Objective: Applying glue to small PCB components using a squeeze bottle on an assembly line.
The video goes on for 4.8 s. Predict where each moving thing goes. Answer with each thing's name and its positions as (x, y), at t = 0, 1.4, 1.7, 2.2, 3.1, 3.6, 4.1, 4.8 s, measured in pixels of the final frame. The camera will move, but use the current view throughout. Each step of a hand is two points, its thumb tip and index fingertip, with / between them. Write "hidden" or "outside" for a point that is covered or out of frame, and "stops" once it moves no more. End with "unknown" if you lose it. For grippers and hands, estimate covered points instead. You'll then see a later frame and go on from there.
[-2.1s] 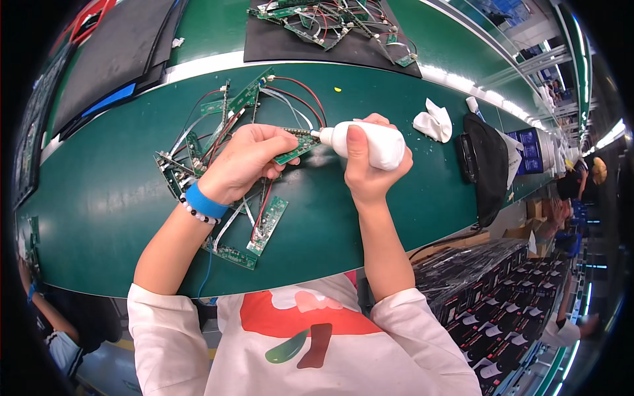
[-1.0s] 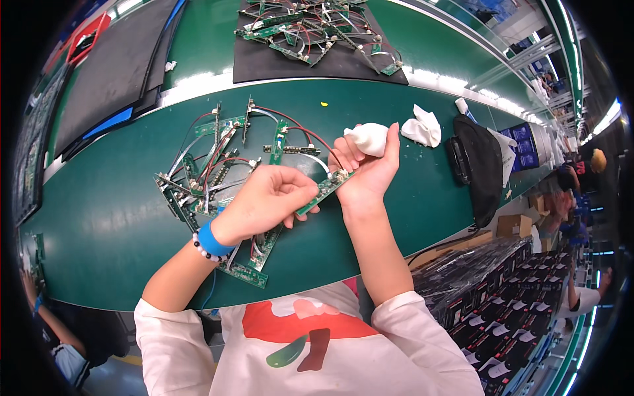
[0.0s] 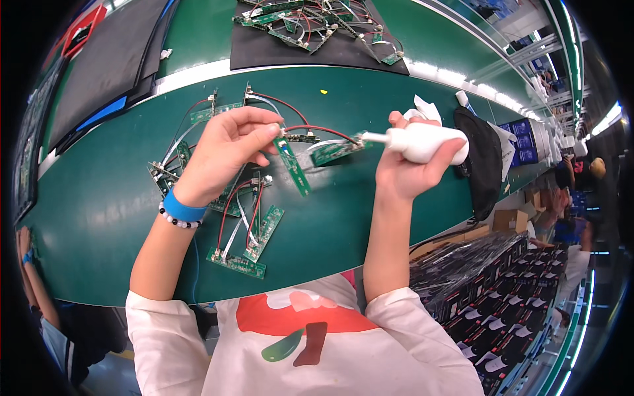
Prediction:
white glue squeeze bottle: (424, 143) (411, 143) (418, 131) (406, 130) (390, 145) (407, 133) (428, 137) (387, 155)
wired green circuit board set: (297, 158) (310, 170) (226, 102) (102, 73) stops
wired green circuit board set: hidden hidden hidden hidden (293, 143) (323, 150) (334, 146) (271, 163)
left hand: (276, 128)/(281, 122) (286, 141)/(291, 134) (160, 71)/(182, 60) (143, 107)/(143, 103) (244, 142)/(238, 137) (288, 170)/(281, 134) (285, 165)/(279, 124) (268, 150)/(295, 155)
right hand: (464, 141)/(420, 121) (450, 132)/(418, 130) (445, 121)/(416, 132) (434, 115)/(404, 131) (432, 127)/(382, 136) (436, 121)/(403, 125) (454, 129)/(422, 137) (405, 146)/(382, 130)

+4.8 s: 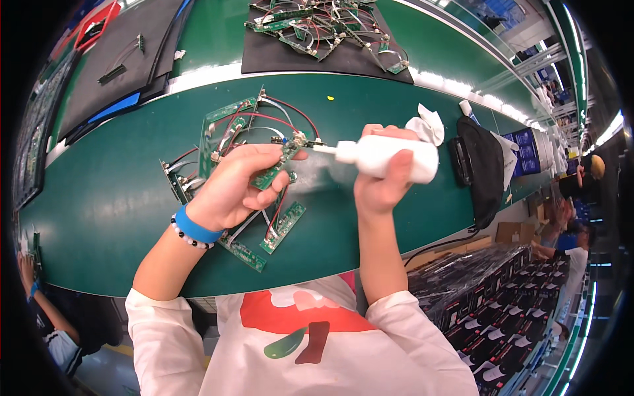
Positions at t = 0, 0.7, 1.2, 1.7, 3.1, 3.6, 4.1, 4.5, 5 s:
white glue squeeze bottle: (386, 157) (355, 163) (355, 170) (358, 170) (410, 137) (385, 177) (371, 170) (365, 172) (420, 133)
wired green circuit board set: (277, 162) (279, 176) (281, 180) (282, 181) (313, 142) (304, 153) (305, 157) (304, 158) (282, 143)
left hand: (275, 150)/(300, 156) (287, 162)/(301, 175) (292, 165)/(306, 174) (290, 169)/(300, 187) (287, 163)/(291, 155) (299, 179)/(306, 173) (303, 186)/(308, 182) (303, 187)/(310, 182) (278, 164)/(291, 163)
right hand: (403, 149)/(382, 134) (327, 156)/(344, 144) (324, 167)/(343, 151) (348, 169)/(359, 152) (432, 126)/(400, 130) (388, 191)/(389, 149) (343, 166)/(364, 146) (336, 167)/(356, 151) (442, 127)/(417, 135)

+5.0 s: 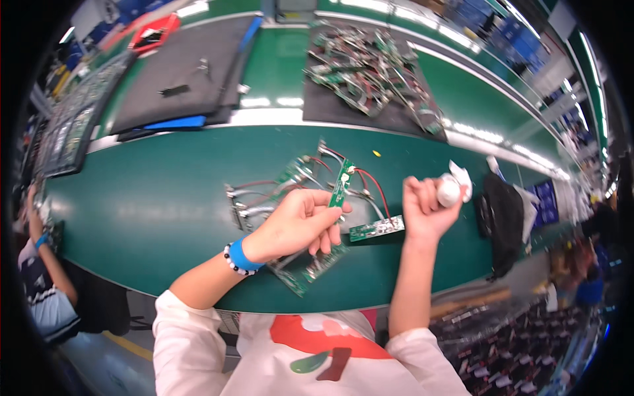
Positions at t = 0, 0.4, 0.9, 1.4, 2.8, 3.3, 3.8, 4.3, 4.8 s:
white glue squeeze bottle: (449, 190) (441, 187) (433, 188) (434, 187) (428, 192) (427, 192) (403, 215) (393, 209) (391, 218)
wired green circuit board set: (347, 193) (189, 38) (185, 69) stops
wired green circuit board set: hidden hidden hidden hidden (280, 152) (297, 160) (314, 180) (309, 182) (321, 188)
wired green circuit board set: hidden hidden (255, 198) (255, 173) (273, 198) stops
wired green circuit board set: hidden hidden hidden hidden (313, 207) (318, 205) (328, 201) (337, 209) (320, 211)
left hand: (335, 207)/(343, 208) (162, 56)/(184, 65) (225, 170)/(214, 174) (257, 123)/(252, 108) (254, 91)/(272, 85) (275, 98)/(287, 90) (326, 133)/(323, 130) (321, 131)/(326, 132) (321, 131)/(324, 128)
right hand: (467, 184)/(446, 192) (463, 178)/(439, 190) (454, 175)/(430, 182) (453, 176)/(431, 180) (452, 178)/(424, 185) (450, 177)/(422, 184) (433, 199)/(388, 210) (414, 197)/(379, 206) (420, 202)/(372, 219)

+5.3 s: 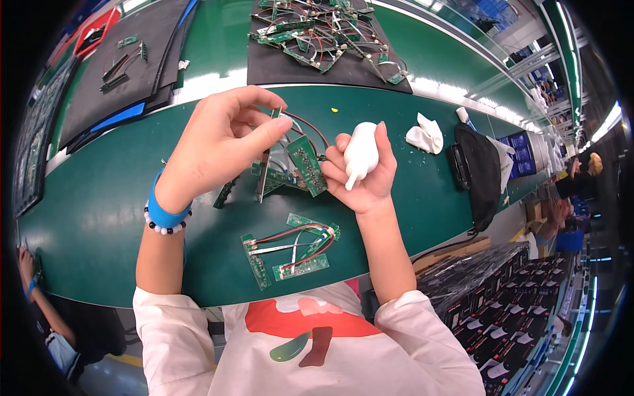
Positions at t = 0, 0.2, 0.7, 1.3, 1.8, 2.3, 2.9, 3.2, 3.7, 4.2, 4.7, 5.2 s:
white glue squeeze bottle: (361, 153) (357, 150) (374, 142) (368, 142) (473, 150) (450, 151) (444, 172) (445, 179) (449, 187) (433, 150) (418, 145) (427, 146)
wired green circuit board set: (282, 158) (280, 157) (264, 143) (287, 123) (339, 158) (346, 180) (350, 192) (354, 195) (360, 210) (320, 128) (346, 131) (321, 143)
wired green circuit board set: (280, 183) (282, 183) (287, 183) (305, 163) (397, 151) (376, 162) (369, 187) (371, 182) (378, 180) (323, 184) stops
left hand: (284, 125)/(280, 112) (284, 120)/(275, 102) (254, 77)/(259, 81) (262, 76)/(294, 80) (325, 141)/(323, 129) (348, 198)/(344, 177) (347, 197)/(346, 169) (346, 199)/(346, 166) (354, 205)/(347, 167) (258, 120)/(257, 80) (281, 109)/(289, 89) (306, 155)/(296, 107)
right hand: (385, 125)/(347, 147) (379, 124)/(344, 141) (403, 132)/(366, 135) (393, 145)/(349, 134) (499, 168)/(454, 140) (476, 160)/(437, 135) (468, 186)/(431, 155) (463, 188)/(439, 149) (455, 191)/(452, 153) (457, 153)/(427, 148) (437, 136)/(413, 142) (445, 147)/(419, 150)

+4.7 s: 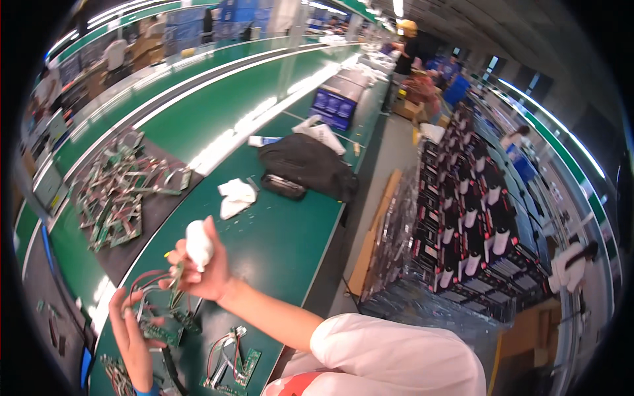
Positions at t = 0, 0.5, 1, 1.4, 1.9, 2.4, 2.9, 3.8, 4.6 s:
white glue squeeze bottle: (198, 245) (211, 231) (210, 250) (212, 236) (191, 294) (192, 298) (191, 300) (193, 252) (209, 227)
wired green circuit board set: (158, 287) (166, 299) (176, 306) (129, 293) (170, 299) (174, 299) (176, 300) (203, 300) (195, 291)
left hand: (125, 310)/(121, 289) (167, 313)/(139, 286) (157, 306)/(152, 295) (118, 302)/(128, 289) (158, 308)/(170, 309) (162, 312)/(171, 317) (162, 314)/(171, 320) (191, 310)/(203, 318) (168, 312)/(163, 303)
right hand: (210, 216)/(187, 253) (227, 212)/(205, 244) (238, 222)/(190, 243) (242, 214)/(197, 236) (181, 302)/(179, 278) (172, 306)/(178, 288) (172, 305)/(185, 295) (208, 228)/(190, 260) (233, 209)/(205, 232)

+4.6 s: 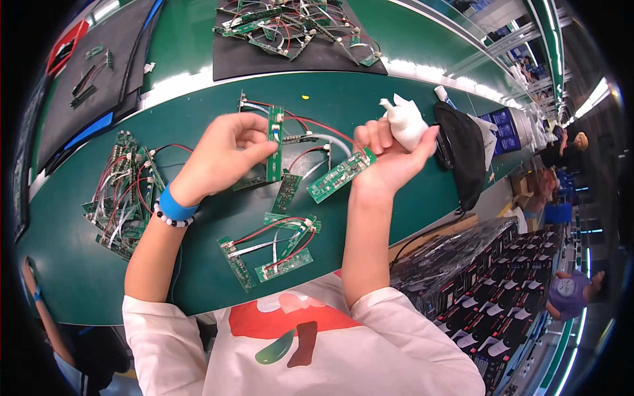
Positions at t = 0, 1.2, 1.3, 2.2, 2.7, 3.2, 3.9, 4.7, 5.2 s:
white glue squeeze bottle: (407, 124) (353, 164) (377, 162) (400, 137) (399, 134) (388, 110) (406, 122) (382, 122) (380, 125)
wired green circuit board set: (312, 153) (289, 149) (288, 148) (105, 48) stops
wired green circuit board set: (269, 248) (269, 248) (269, 248) (269, 248) (269, 248) (285, 226) (223, 224) (184, 170) (100, 162)
left hand: (273, 147)/(272, 134) (280, 146)/(278, 139) (278, 147)/(275, 136) (68, 148)/(66, 147) (118, 203)/(113, 192) (251, 247)/(239, 196) (171, 185)/(171, 170) (152, 159)/(143, 152) (93, 163)/(90, 156)
right hand: (443, 135)/(400, 122) (330, 161)/(346, 135) (391, 165)/(374, 130) (433, 139)/(403, 107) (440, 131)/(386, 117) (420, 102)/(375, 113) (442, 119)/(403, 118) (408, 106)/(370, 120) (414, 112)/(368, 124)

